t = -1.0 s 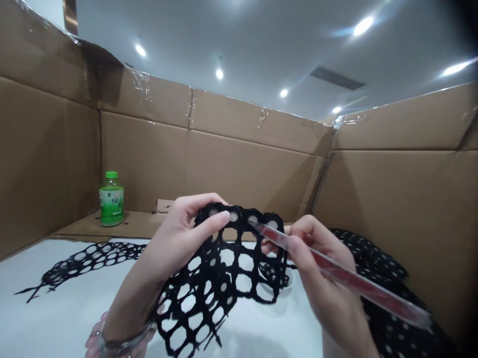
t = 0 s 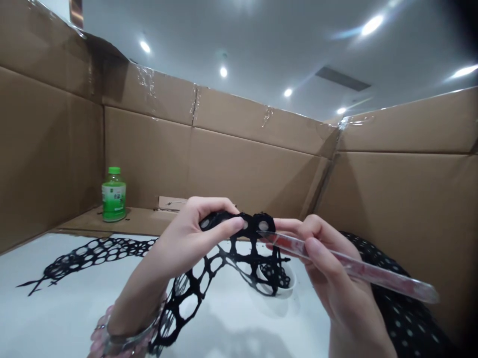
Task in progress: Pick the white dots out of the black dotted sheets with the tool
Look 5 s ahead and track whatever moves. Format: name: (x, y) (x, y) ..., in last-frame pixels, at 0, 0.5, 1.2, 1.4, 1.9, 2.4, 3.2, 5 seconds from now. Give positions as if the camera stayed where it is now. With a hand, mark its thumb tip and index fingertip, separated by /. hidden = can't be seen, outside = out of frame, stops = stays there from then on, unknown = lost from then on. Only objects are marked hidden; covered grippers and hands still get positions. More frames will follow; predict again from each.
red-handled pick tool: (351, 267) (354, 272) (323, 302) (365, 268) (360, 267) (341, 304) (387, 284) (378, 247)
black perforated sheet: (220, 259) (219, 261) (229, 270) (235, 256) (266, 296) (242, 298) (245, 260) (332, 280)
left hand: (245, 218)/(236, 231) (246, 217)/(236, 233) (253, 218)/(243, 235) (247, 205)/(238, 222) (252, 212)/(247, 229) (252, 217)/(250, 231) (251, 204)/(247, 218) (289, 235)/(289, 247)
right hand: (302, 230)/(300, 251) (291, 233)/(285, 249) (284, 244)/(280, 257) (308, 224)/(300, 242) (303, 229)/(304, 256) (293, 246)/(281, 252) (364, 216)/(337, 196) (326, 220)/(350, 221)

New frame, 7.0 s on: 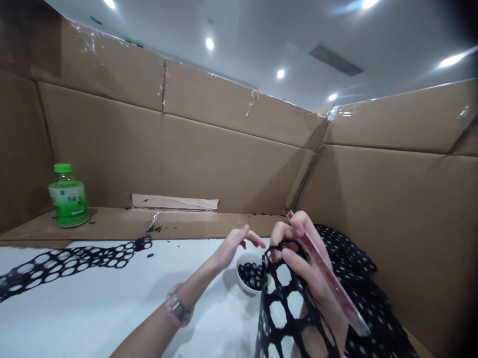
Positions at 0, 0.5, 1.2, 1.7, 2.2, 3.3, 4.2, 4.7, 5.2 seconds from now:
red-handled pick tool: (327, 275) (297, 274) (366, 293) (321, 282) (311, 283) (299, 266) (282, 282) (352, 304) (325, 288)
black perforated sheet: (288, 308) (238, 297) (265, 311) (267, 311) (233, 303) (254, 314) (241, 297) (275, 302) (270, 325)
left hand: (254, 227)/(264, 254) (249, 244)/(241, 263) (239, 219)/(236, 230) unknown
right hand: (281, 242)/(292, 240) (248, 254)/(277, 246) (307, 250)/(322, 250) (266, 258)/(288, 251) (255, 250)/(279, 248) (262, 246)/(277, 243) (252, 240)/(275, 247) (300, 249)/(328, 256) (275, 253)/(297, 253)

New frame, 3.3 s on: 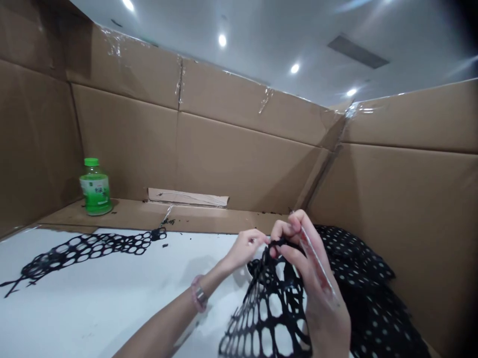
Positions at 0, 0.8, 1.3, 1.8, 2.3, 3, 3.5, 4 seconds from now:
red-handled pick tool: (317, 262) (299, 275) (374, 301) (344, 284) (315, 264) (304, 257) (317, 272) (307, 266)
black perforated sheet: (270, 303) (258, 287) (292, 294) (287, 314) (259, 287) (270, 274) (278, 292) (251, 284)
small black-rimmed white dot: hidden hidden hidden hidden (264, 243) (255, 223) hidden hidden
right hand: (278, 241)/(293, 239) (268, 235)/(292, 242) (318, 246)/(348, 253) (292, 248)/(315, 249) (272, 248)/(298, 238) (278, 236)/(303, 237) (282, 244)/(299, 243) (268, 243)/(288, 243)

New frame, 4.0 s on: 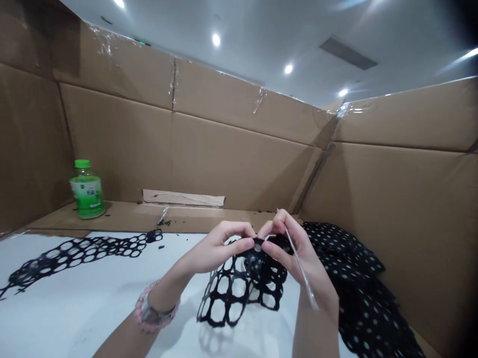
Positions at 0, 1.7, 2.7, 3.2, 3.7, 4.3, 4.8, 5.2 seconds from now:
red-handled pick tool: (298, 261) (324, 253) (296, 269) (294, 264) (308, 265) (291, 262) (306, 263) (321, 262)
black perforated sheet: (245, 280) (268, 292) (250, 281) (255, 269) (271, 282) (251, 276) (260, 273) (278, 281)
right hand: (261, 240)/(281, 239) (284, 242)/(292, 232) (255, 242)/(278, 242) (268, 237)/(287, 240) (273, 243)/(291, 241) (259, 240)/(278, 238) (277, 243)/(296, 242) (283, 241)/(296, 237)

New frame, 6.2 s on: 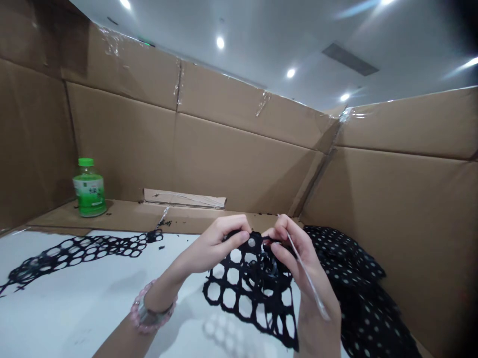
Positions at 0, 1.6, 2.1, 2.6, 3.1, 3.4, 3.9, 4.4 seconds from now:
red-handled pick tool: (305, 270) (319, 267) (301, 263) (305, 271) (306, 279) (307, 286) (332, 276) (309, 266)
black perforated sheet: (254, 283) (276, 274) (257, 272) (252, 265) (258, 283) (251, 284) (281, 272) (280, 275)
small black-rimmed white dot: hidden hidden hidden hidden hidden (255, 238) (235, 210) hidden
left hand: (251, 233)/(239, 246) (265, 231)/(265, 252) (257, 231)/(250, 240) (250, 227)/(249, 226) (267, 242)/(267, 242) (253, 232)/(259, 243) (247, 210)/(246, 222) (260, 220)/(267, 240)
right hand: (269, 238)/(287, 244) (281, 237)/(300, 245) (264, 250)/(286, 240) (261, 240)/(288, 247) (264, 243)/(292, 251) (263, 246)/(287, 257) (292, 238)/(310, 246) (278, 240)/(294, 245)

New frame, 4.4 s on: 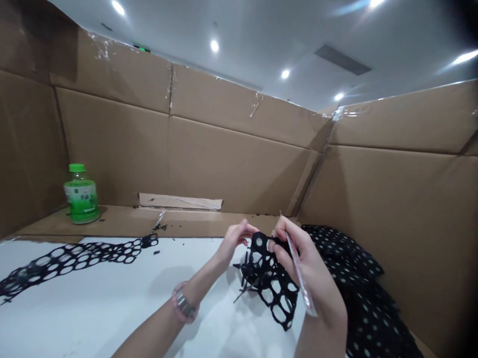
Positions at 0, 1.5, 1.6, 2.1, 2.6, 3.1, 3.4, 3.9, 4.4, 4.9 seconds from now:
red-handled pick tool: (299, 266) (292, 283) (290, 286) (300, 288) (410, 303) (342, 280) (241, 245) (249, 261) (353, 280) (374, 269)
black perforated sheet: (270, 276) (250, 299) (248, 301) (242, 305) (326, 300) (299, 285) (152, 258) (100, 281) (63, 297) (63, 297)
black sheet with white dots: hidden hidden hidden hidden hidden hidden hidden hidden (351, 294) (351, 280)
small black-rimmed white dot: hidden hidden hidden (246, 251) (234, 221) hidden hidden hidden hidden hidden
left hand: (251, 220)/(260, 241) (258, 259)/(244, 254) (256, 255)/(244, 253) (246, 248)/(248, 251) (238, 219)/(237, 226) (252, 228)/(263, 237) (175, 213)/(172, 218) unknown
right hand: (269, 241)/(284, 245) (251, 250)/(276, 257) (252, 249)/(275, 259) (254, 256)/(283, 265) (343, 252)/(376, 274) (295, 238)/(324, 254) (222, 225)/(241, 234) (236, 245)/(251, 254) (346, 265)/(346, 258) unknown

